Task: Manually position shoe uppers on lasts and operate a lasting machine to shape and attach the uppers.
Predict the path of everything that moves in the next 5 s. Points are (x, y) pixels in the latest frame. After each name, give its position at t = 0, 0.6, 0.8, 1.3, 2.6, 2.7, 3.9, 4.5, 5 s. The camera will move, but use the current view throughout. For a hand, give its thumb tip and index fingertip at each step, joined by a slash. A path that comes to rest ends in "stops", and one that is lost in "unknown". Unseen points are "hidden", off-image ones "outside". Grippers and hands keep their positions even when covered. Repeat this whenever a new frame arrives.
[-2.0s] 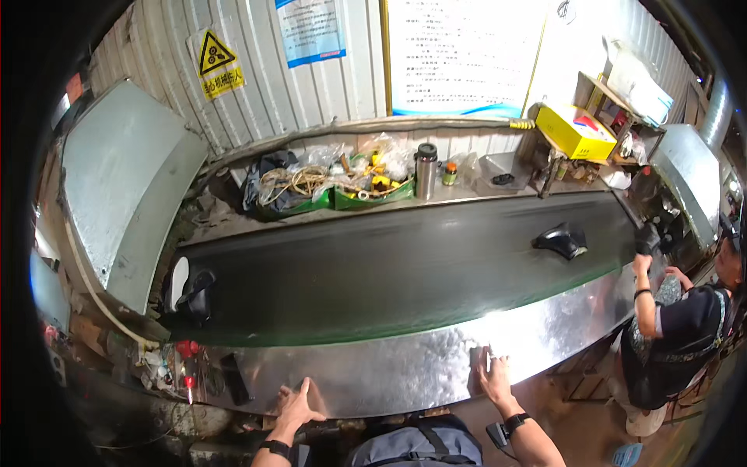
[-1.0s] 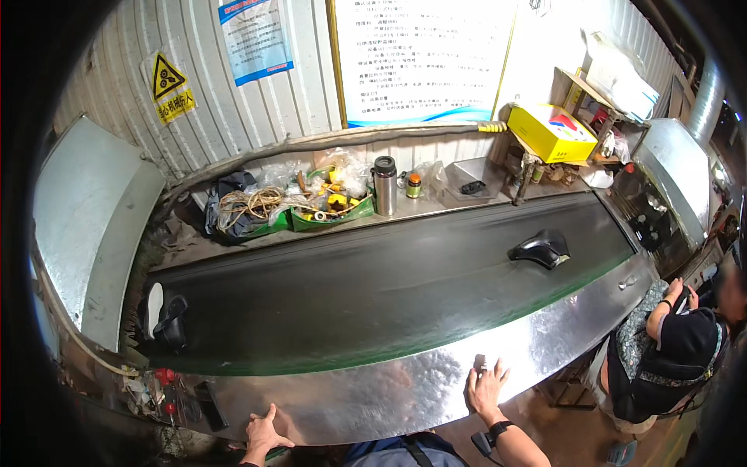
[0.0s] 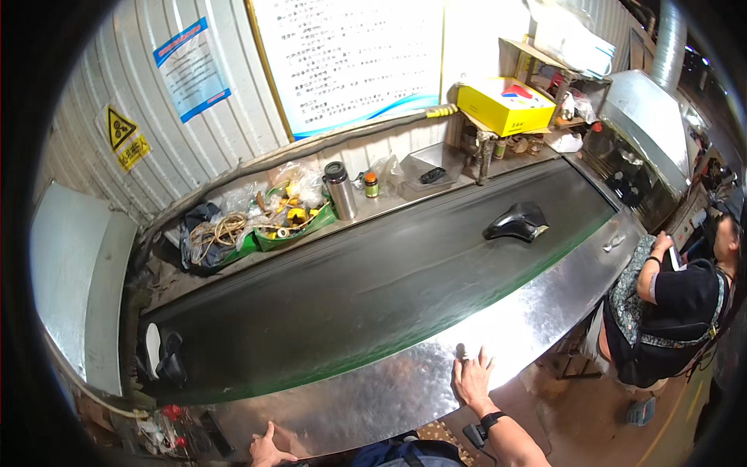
left hand: (299, 461)/(268, 423) (296, 460)/(268, 419) (295, 461)/(269, 420) (294, 459)/(268, 420) (280, 449)/(256, 409) (281, 449)/(256, 408) unknown

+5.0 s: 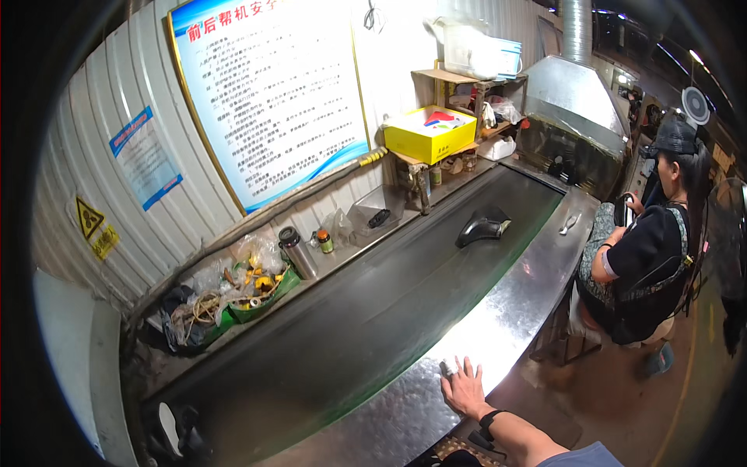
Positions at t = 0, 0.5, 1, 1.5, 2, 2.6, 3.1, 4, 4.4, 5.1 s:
black leather shoe upper: (191, 434) (191, 434) (191, 434) (191, 434) (191, 434) (191, 434) (191, 434) (191, 434) (191, 434) (170, 428)
right hand: (443, 383)/(449, 365) (441, 383)/(446, 364) (442, 382)/(447, 364) (443, 383)/(449, 364) (441, 383)/(452, 379) (441, 384)/(452, 377) (441, 383)/(452, 379) (442, 381)/(451, 371) (453, 382)/(458, 365) (326, 428)/(329, 414)

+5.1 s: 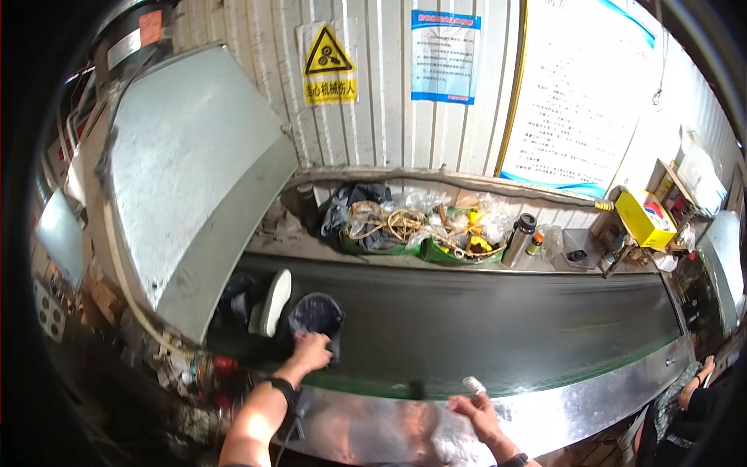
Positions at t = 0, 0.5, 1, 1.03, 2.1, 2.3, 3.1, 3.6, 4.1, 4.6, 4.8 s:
black leather shoe upper: (316, 321) (394, 374) (481, 418) (484, 421) (462, 462) (461, 447) (463, 454) outside hidden hidden hidden
green shoe last with white insole: (274, 302) (279, 287) (309, 330) (314, 338) (458, 457) (464, 450) outside outside hidden hidden hidden
left hand: (339, 356)/(329, 342) (304, 327)/(287, 305) (297, 365)/(284, 333) (302, 372)/(292, 337) (433, 409)/(432, 415) (426, 392)/(419, 398) (429, 416)/(418, 419) (360, 452)/(353, 452) unknown
right hand: (462, 400)/(466, 388) (452, 412)/(454, 403) (503, 440)/(515, 426) (511, 441)/(522, 427) outside outside outside/(475, 465) outside/(416, 456) outside unknown

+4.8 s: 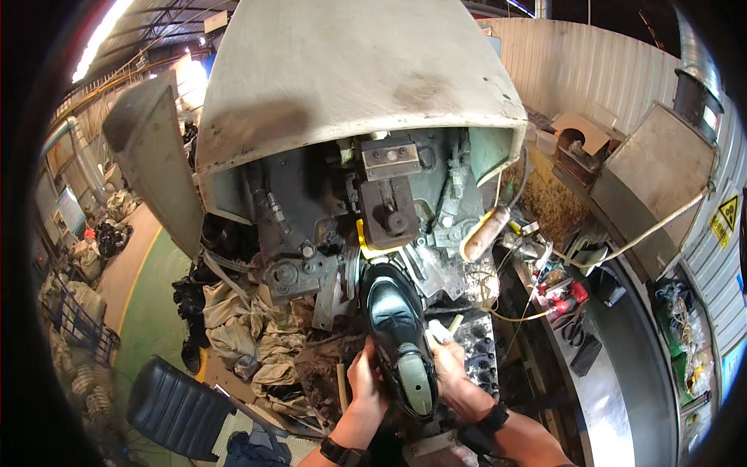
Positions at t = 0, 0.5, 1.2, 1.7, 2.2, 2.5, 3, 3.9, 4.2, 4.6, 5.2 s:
left hand: (368, 342)/(384, 339) (370, 340)/(378, 339) (370, 341)/(380, 337) (323, 413)/(327, 413) outside (496, 465)/(497, 458) outside (547, 448)/(547, 442) (533, 457)/(533, 451) (555, 438)/(556, 431) (563, 437)/(564, 429)
right hand: (425, 334)/(429, 326) (424, 329)/(425, 327) (426, 326)/(424, 324) (522, 391)/(516, 394) (548, 452)/(540, 451) outside outside (622, 466)/(614, 466) (629, 458)/(620, 458) stops

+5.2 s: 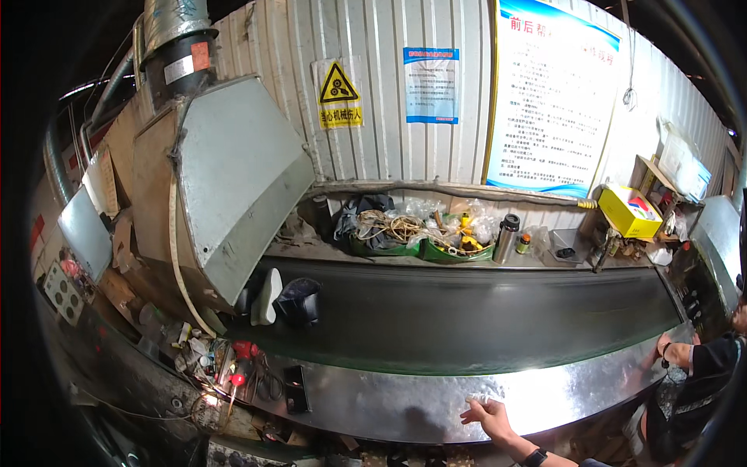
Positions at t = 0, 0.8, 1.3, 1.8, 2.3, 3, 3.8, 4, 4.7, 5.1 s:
black leather shoe upper: hidden hidden hidden outside (460, 431) (612, 310) stops
green shoe last with white insole: hidden hidden hidden outside (461, 438) (616, 305) stops
black leather shoe upper: (299, 302) (299, 302) (299, 302) (299, 302) (299, 302) (299, 302) (323, 302) (348, 317) (462, 386) (481, 391)
green shoe last with white insole: (267, 297) (267, 297) (267, 297) (267, 297) (267, 297) (267, 297) (267, 297) (267, 297) (281, 308) (371, 363)
left hand: (358, 466)/(356, 456) outside unknown
right hand: (471, 402)/(466, 407) (430, 395)/(427, 397) (388, 401)/(386, 399) (392, 414)/(388, 401) (496, 403)/(492, 389) (470, 418)/(475, 419) (470, 430)/(472, 428) (459, 421)/(463, 419) (484, 408)/(489, 408) (515, 410)/(506, 406)

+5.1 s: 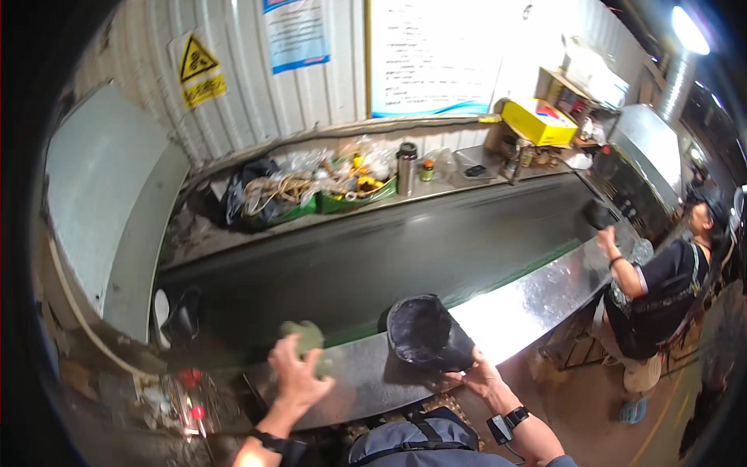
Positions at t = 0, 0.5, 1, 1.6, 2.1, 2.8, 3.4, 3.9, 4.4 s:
black leather shoe upper: (428, 336) (436, 371) (398, 379) (384, 391) outside hidden outside outside outside
green shoe last with white insole: (303, 347) (369, 352) (404, 379) (424, 411) outside outside outside stops
left hand: (323, 377)/(319, 357) (368, 349)/(379, 348) (352, 338)/(351, 347) (359, 362)/(348, 369) outside unknown
right hand: (472, 347)/(461, 344) (475, 386)/(476, 372) (419, 419)/(436, 370) (434, 429)/(423, 394) outside/(317, 461) unknown

